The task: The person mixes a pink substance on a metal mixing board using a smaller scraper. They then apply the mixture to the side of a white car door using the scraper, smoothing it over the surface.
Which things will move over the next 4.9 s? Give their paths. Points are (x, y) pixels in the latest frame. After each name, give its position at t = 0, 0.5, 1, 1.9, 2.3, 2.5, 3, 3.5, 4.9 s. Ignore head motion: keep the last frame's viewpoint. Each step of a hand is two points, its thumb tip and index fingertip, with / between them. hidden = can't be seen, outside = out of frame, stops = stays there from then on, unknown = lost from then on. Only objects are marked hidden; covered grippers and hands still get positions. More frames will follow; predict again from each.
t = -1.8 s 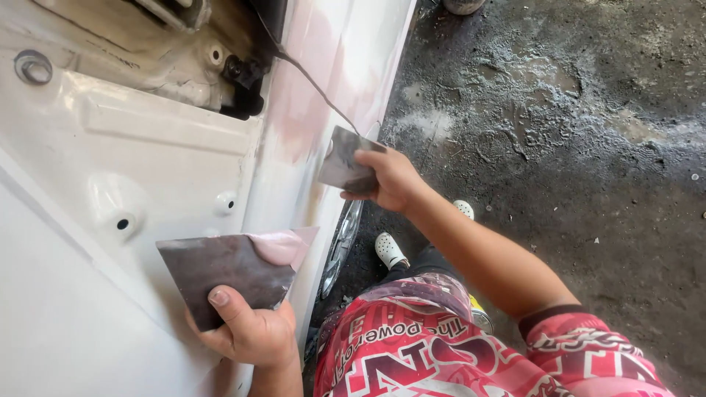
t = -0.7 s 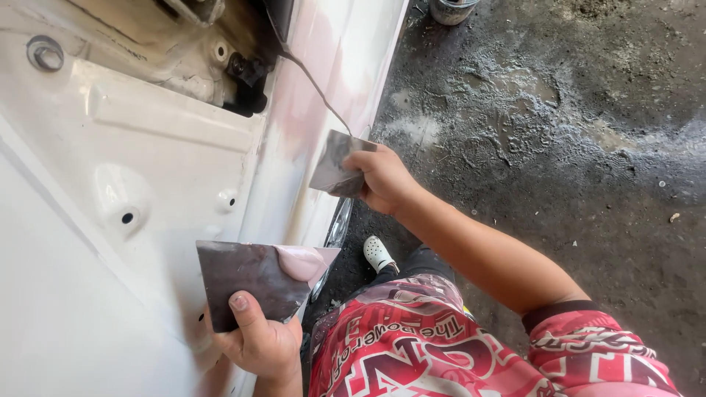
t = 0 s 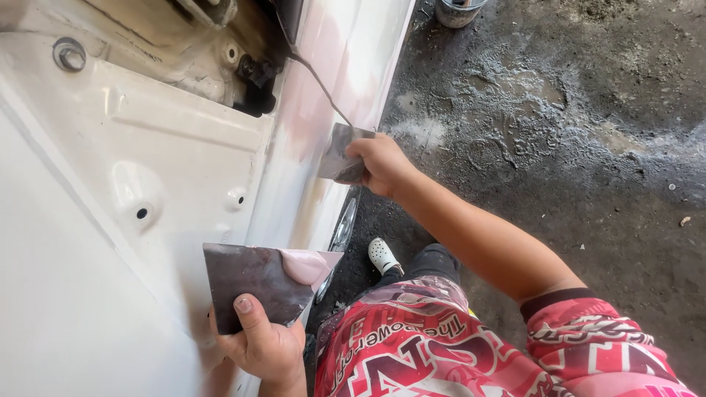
metal mixing board with pink filler: (265, 281) (267, 280) (267, 284) (284, 277) (282, 278) (279, 280) (299, 245) (332, 234) (266, 281)
small metal scraper: (345, 154) (354, 150) (336, 137) (357, 126) (345, 144) (336, 174) (373, 243) (366, 233) (380, 101)
left hand: (241, 300)/(240, 281) (242, 297)/(246, 273) (241, 301)/(244, 281) (258, 290)/(261, 274) (258, 293)/(263, 276) (253, 294)/(259, 276) (269, 252)/(274, 231) (325, 245)/(319, 226) (247, 298)/(238, 284)
right hand: (348, 149)/(342, 142) (356, 145)/(347, 134) (334, 127)/(328, 126) (357, 141)/(351, 104) (346, 163)/(343, 119) (338, 190)/(335, 150) (387, 261)/(354, 242) (373, 281)/(355, 257) (381, 113)/(376, 91)

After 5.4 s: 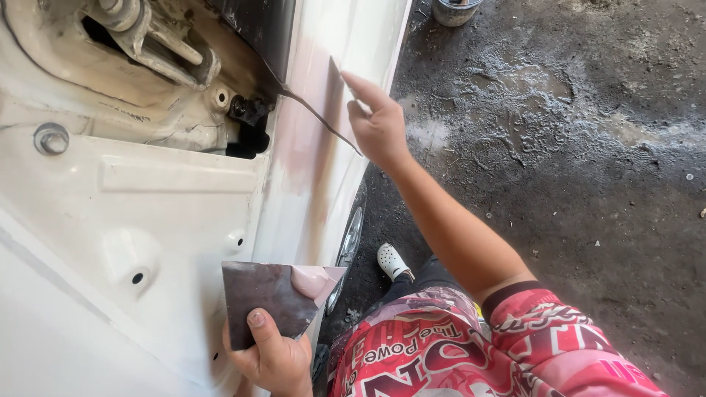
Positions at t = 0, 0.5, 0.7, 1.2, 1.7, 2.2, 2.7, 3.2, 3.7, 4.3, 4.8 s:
metal mixing board with pink filler: (276, 298) (276, 296) (280, 293) (284, 292) (283, 290) (295, 268) (295, 272) (298, 269) (300, 258) (294, 287) (301, 291)
small metal scraper: (346, 85) (366, 129) (359, 88) (338, 97) (366, 153) (381, 174) (351, 72) (342, 138) (382, 227) (373, 94) (339, 97)
left hand: (254, 313)/(257, 296) (253, 311)/(260, 296) (257, 310)/(263, 294) (262, 306)/(271, 291) (262, 304)/(267, 287) (265, 281)/(269, 259) (269, 283)/(272, 270) (274, 279)/(278, 262) (274, 272)/(276, 254) (266, 298)/(264, 276) (277, 300)/(277, 282)
right hand: (349, 102)/(343, 71) (363, 138)/(356, 113) (364, 105)/(359, 74) (341, 118)/(332, 81) (370, 169)/(362, 140) (387, 192)/(370, 168) (363, 94)/(353, 60) (345, 152)/(337, 114) (390, 237)/(359, 218) (378, 117)/(368, 84) (342, 120)/(332, 88)

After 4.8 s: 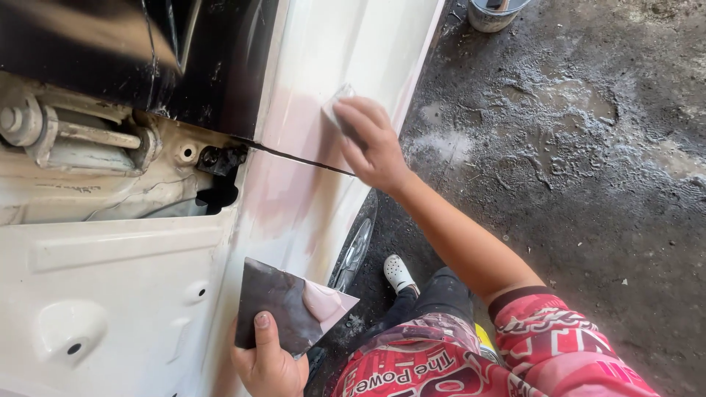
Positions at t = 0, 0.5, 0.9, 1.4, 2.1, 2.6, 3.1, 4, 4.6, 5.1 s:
metal mixing board with pink filler: (288, 307) (301, 291) (301, 284) (303, 281) (304, 273) (334, 276) (368, 315) (397, 366) (397, 334) (404, 330)
small metal scraper: (344, 115) (362, 107) (359, 121) (362, 137) (372, 246) (393, 273) (429, 263) (429, 212) (376, 153) (360, 155)
left hand: (262, 314)/(265, 294) (275, 298)/(277, 279) (276, 290)/(278, 273) (278, 285)/(281, 270) (282, 281)/(282, 266) (337, 286)/(328, 272) (344, 331)/(339, 306) (380, 382)/(380, 355) (381, 354)/(379, 329) (390, 349)/(388, 328)
right hand: (346, 138)/(337, 106) (367, 139)/(356, 107) (363, 150)/(350, 118) (366, 166)/(348, 140) (391, 281)/(364, 252) (426, 314)/(387, 301) (460, 287)/(420, 272) (439, 229)/(419, 216) (387, 174)/(366, 165) (370, 179)/(352, 171)

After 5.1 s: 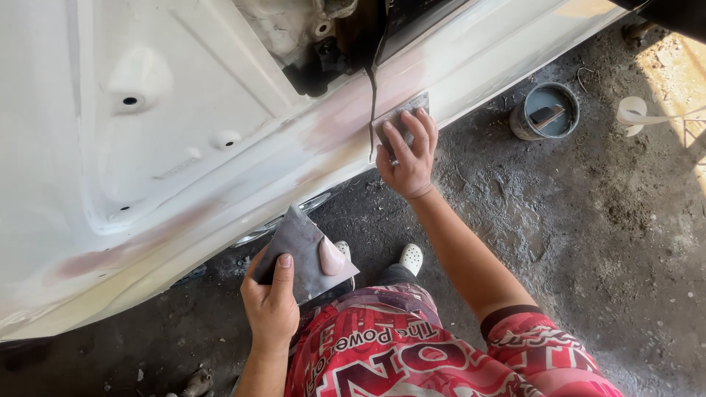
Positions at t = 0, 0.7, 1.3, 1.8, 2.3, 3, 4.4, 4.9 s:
metal mixing board with pink filler: (304, 256) (306, 244) (379, 223) (356, 241) (384, 251) (312, 299) (418, 295) (443, 306)
small metal scraper: (400, 124) (390, 199) (406, 229) (405, 249) (407, 242) (357, 317) (527, 286) (491, 309)
left hand: (284, 257)/(291, 245) (282, 242)/(290, 229) (377, 234)/(375, 218) (343, 238)/(344, 221) (386, 265)/(382, 248) (293, 298)/(297, 281) (394, 292)/(398, 276) (432, 320)/(433, 309)
right hand: (384, 146)/(386, 125) (397, 233)/(377, 207) (408, 272)/(393, 247) (435, 289)/(407, 275) (421, 280)/(401, 257) (380, 352)/(352, 325) (544, 308)/(527, 274) (506, 348)/(488, 325)

